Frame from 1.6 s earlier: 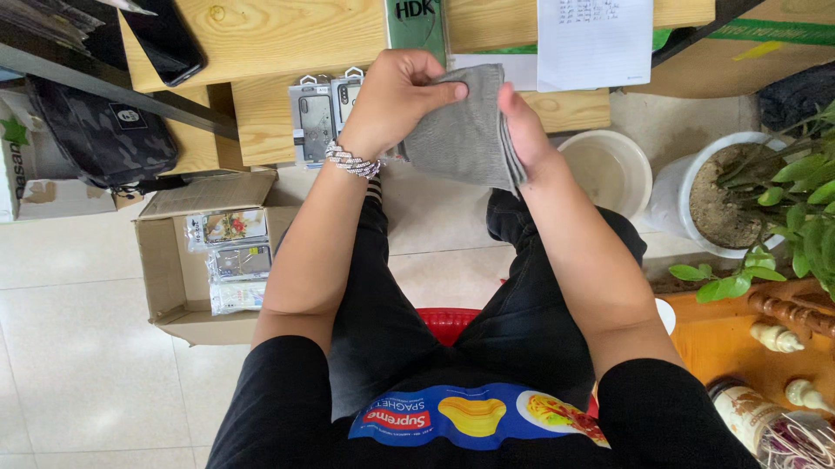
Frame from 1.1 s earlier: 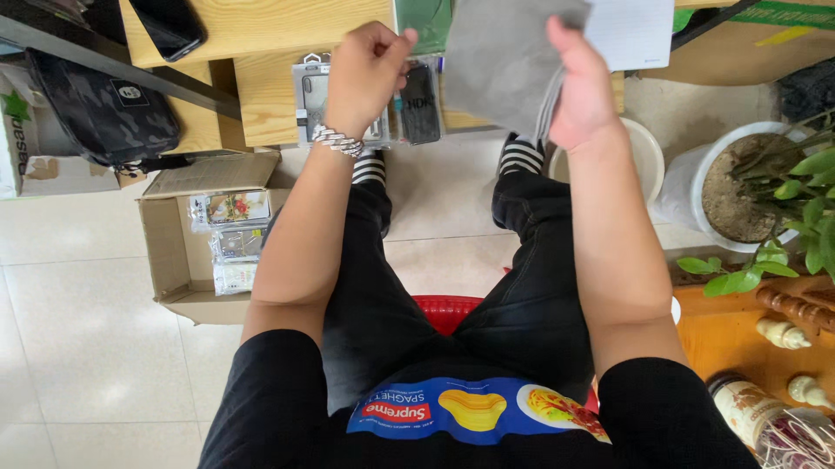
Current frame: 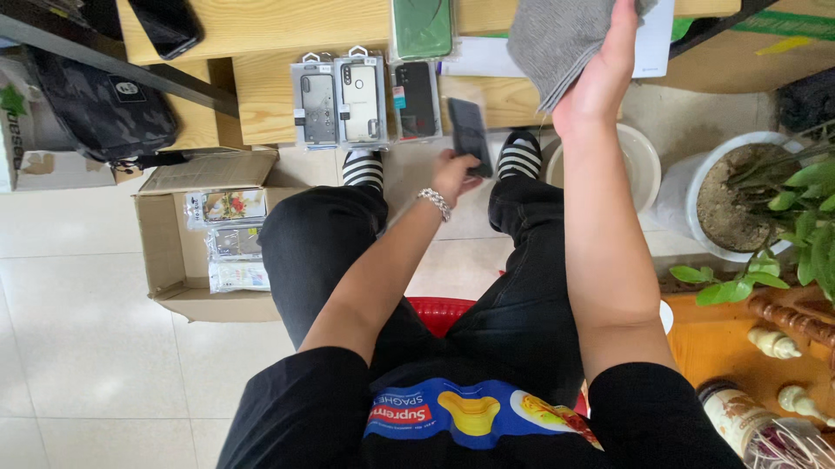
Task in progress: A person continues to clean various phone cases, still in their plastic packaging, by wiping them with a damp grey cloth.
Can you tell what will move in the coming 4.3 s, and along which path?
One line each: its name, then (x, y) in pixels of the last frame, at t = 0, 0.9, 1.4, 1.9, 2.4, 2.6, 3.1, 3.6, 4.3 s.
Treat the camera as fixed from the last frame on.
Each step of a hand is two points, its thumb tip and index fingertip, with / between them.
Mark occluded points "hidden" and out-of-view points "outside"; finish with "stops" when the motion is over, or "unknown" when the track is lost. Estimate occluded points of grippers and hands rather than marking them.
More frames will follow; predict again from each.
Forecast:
grey cloth: (561, 42) (499, 62) (430, 108) (424, 150) (485, 65) (450, 89) (392, 153) (478, 124) (508, 88)
black phone case in clear HDK plastic sleeve: (468, 135) (456, 105) (425, 72) (365, 60) (462, 131) (452, 102) (366, 64) (388, 67) (421, 101)
left hand: (480, 161)/(469, 158) (454, 141)/(445, 79) (386, 104)/(416, 69) (361, 85)/(338, 33) (476, 154)/(470, 90) (436, 150)/(453, 90) (359, 88)/(345, 36) (422, 114)/(407, 90) (454, 135)/(448, 109)
right hand: outside (491, 114)/(497, 33) (413, 168)/(401, 111) (446, 163)/(415, 138) (472, 131)/(468, 57) (439, 156)/(427, 90) (392, 199)/(373, 160) (517, 100)/(478, 83) (518, 85)/(521, 79)

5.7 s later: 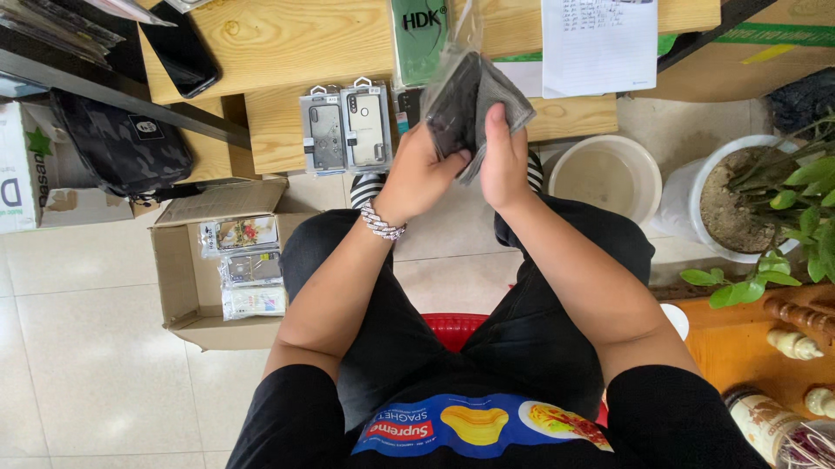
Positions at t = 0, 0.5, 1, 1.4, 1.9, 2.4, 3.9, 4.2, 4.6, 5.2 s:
grey cloth: (498, 102) (478, 111) (504, 93) (471, 130) (456, 133) (458, 116) (509, 65) (533, 69) (405, 194) (473, 125)
black phone case in clear HDK plastic sleeve: (453, 104) (411, 84) (468, 110) (418, 105) (345, 76) (413, 105) (474, 164) (445, 125) (367, 94) (438, 118)
left hand: (460, 154)/(464, 135) (425, 114)/(415, 69) (479, 144)/(476, 100) (420, 105)/(425, 93) (329, 67)/(335, 49) (411, 99)/(419, 84) (489, 166)/(500, 120) (433, 124)/(477, 103) (333, 88)/(372, 65) (440, 109)/(424, 69)
right hand: (500, 106)/(481, 86) (496, 101)/(479, 99) (517, 103)/(501, 78) (460, 133)/(452, 104) (470, 135)/(466, 154) (452, 153)/(450, 102) (520, 79)/(509, 57) (556, 85)/(545, 75) (403, 224)/(388, 176) (464, 151)/(464, 92)

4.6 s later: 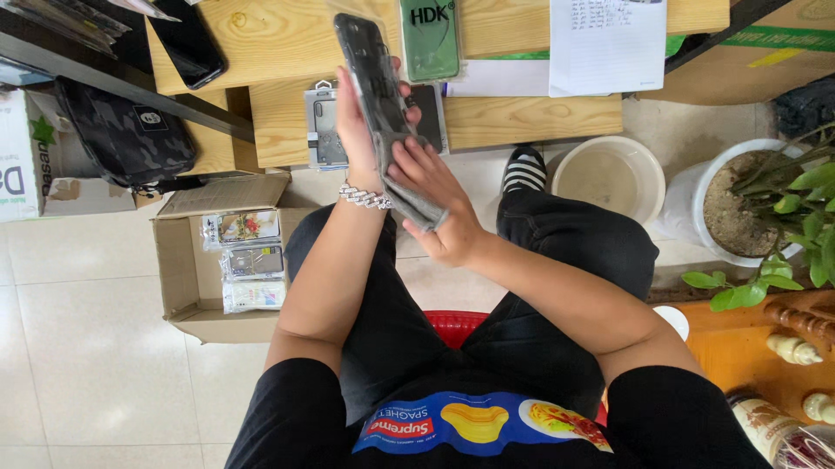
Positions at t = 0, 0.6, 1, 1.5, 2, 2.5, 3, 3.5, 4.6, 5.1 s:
grey cloth: (411, 189) (480, 122) (513, 95) (422, 155) (515, 76) (427, 188) (507, 89) (472, 97) (532, 64) (507, 110)
black phone case in clear HDK plastic sleeve: (374, 89) (446, 114) (461, 124) (413, 91) (465, 153) (379, 83) (475, 150) (442, 118) (474, 145) (420, 74)
left hand: (341, 81)/(380, 59) (447, 105)/(432, 64) (458, 104)/(442, 66) (413, 83)/(407, 58) (476, 127)/(475, 92) (371, 62)/(351, 44) (476, 132)/(466, 89) (437, 108)/(445, 70) (478, 152)/(491, 95) (412, 87)/(385, 46)
right hand: (408, 219)/(394, 171) (471, 147)/(472, 88) (526, 106)/(518, 81) (434, 191)/(410, 145) (521, 98)/(518, 48) (439, 199)/(420, 147) (519, 118)/(500, 62) (471, 141)/(458, 85) (542, 77)/(530, 48) (547, 96)/(518, 79)

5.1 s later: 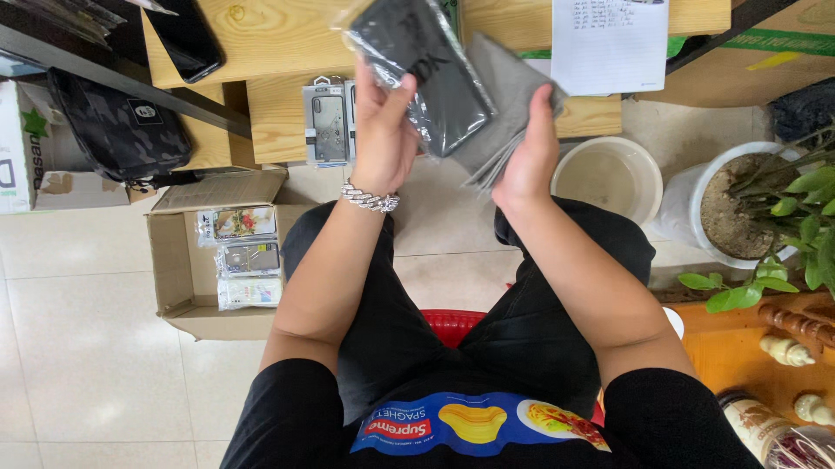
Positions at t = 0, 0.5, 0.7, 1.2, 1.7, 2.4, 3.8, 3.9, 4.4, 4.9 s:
grey cloth: (509, 111) (525, 104) (480, 132) (502, 115) (451, 144) (470, 103) (466, 118) (467, 114) (521, 98) (472, 95)
black phone case in clear HDK plastic sleeve: (421, 73) (433, 71) (400, 64) (415, 74) (361, 50) (462, 99) (445, 175) (446, 176) (435, 129) (454, 157)
left hand: (413, 86)/(386, 44) (452, 109)/(443, 88) (426, 95)/(419, 71) (438, 102)/(429, 92) (381, 73)/(369, 60) (416, 104)/(467, 80) (460, 136)/(471, 138) (458, 136)/(469, 132) (442, 119)/(448, 73) (431, 108)/(461, 98)
right hand: (549, 97)/(520, 80) (548, 116)/(533, 85) (493, 147)/(494, 121) (511, 128)/(515, 103) (476, 133)/(472, 148) (438, 158)/(433, 101) (450, 156)/(428, 116) (460, 146)/(437, 109) (543, 90)/(539, 121) (459, 134)/(457, 83)

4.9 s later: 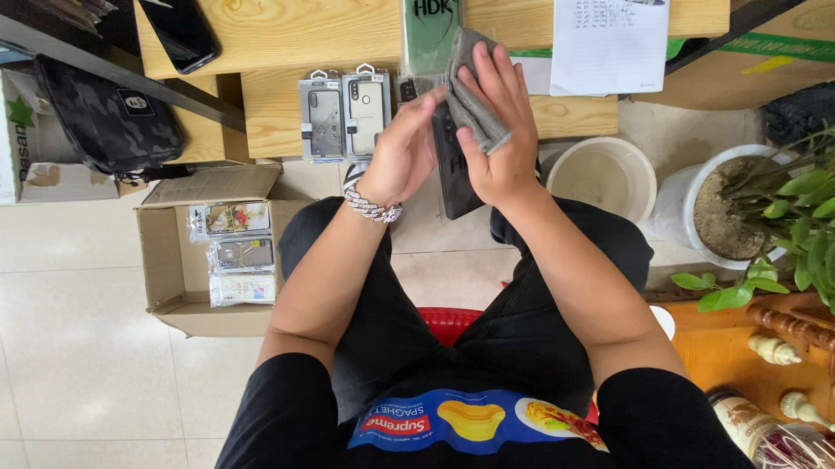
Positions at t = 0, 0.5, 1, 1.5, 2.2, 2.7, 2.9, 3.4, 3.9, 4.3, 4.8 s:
grey cloth: (475, 91) (426, 143) (433, 191) (456, 114) (478, 106) (465, 109) (497, 94) (459, 102) (493, 87) (484, 100) (474, 111)
black phone case in clear HDK plastic sleeve: (455, 154) (415, 104) (357, 96) (445, 188) (451, 182) (454, 194) (453, 175) (460, 179) (466, 182) (454, 192) (448, 198)
left hand: (433, 104)/(463, 94) (358, 53)/(404, 32) (268, 35)/outside (417, 90)/(460, 60) (452, 168)/(462, 84) (458, 165)/(458, 135) (451, 163)/(458, 61) (473, 150)/(478, 141) (471, 179)/(504, 92) (467, 168)/(482, 106) (462, 178)/(464, 142)
right hand: (461, 130)/(459, 79) (406, 194)/(387, 158) (439, 153)/(457, 184) (446, 170)/(429, 113) (479, 157)/(448, 113) (467, 154)/(440, 113) (506, 121)/(485, 76) (461, 149)/(447, 82) (525, 79)/(512, 81) (484, 156)/(463, 94) (467, 179)/(431, 122)

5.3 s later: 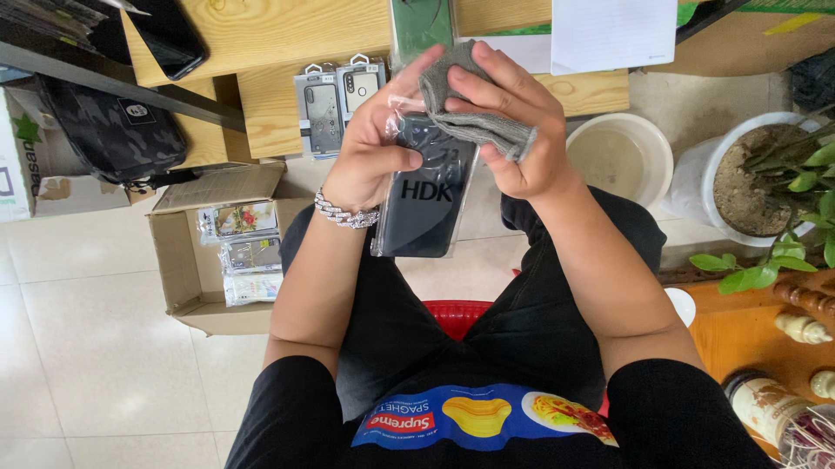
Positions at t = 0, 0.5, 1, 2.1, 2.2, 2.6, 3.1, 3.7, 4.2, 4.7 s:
grey cloth: (472, 102) (523, 75) (466, 88) (459, 93) (468, 92) (490, 101) (489, 92) (502, 78) (453, 107) (485, 73)
black phone case in clear HDK plastic sleeve: (425, 185) (413, 154) (447, 181) (433, 184) (428, 185) (412, 179) (414, 155) (443, 188) (441, 193) (446, 186)
left hand: (430, 166)/(437, 55) (409, 144)/(406, 31) (458, 171)/(460, 73) (438, 168)/(446, 94) (429, 168)/(435, 73) (403, 160)/(421, 51) (409, 141)/(407, 34) (446, 179)/(474, 80) (466, 156)/(474, 120) (457, 174)/(476, 81)
right hand: (488, 149)/(452, 101) (561, 68)/(546, 75) (460, 120)/(450, 64) (470, 141)/(434, 104) (481, 137)/(444, 97) (509, 131)/(473, 79) (496, 132)/(483, 67) (523, 69)/(508, 73) (442, 158)/(417, 101) (491, 84)/(478, 42)

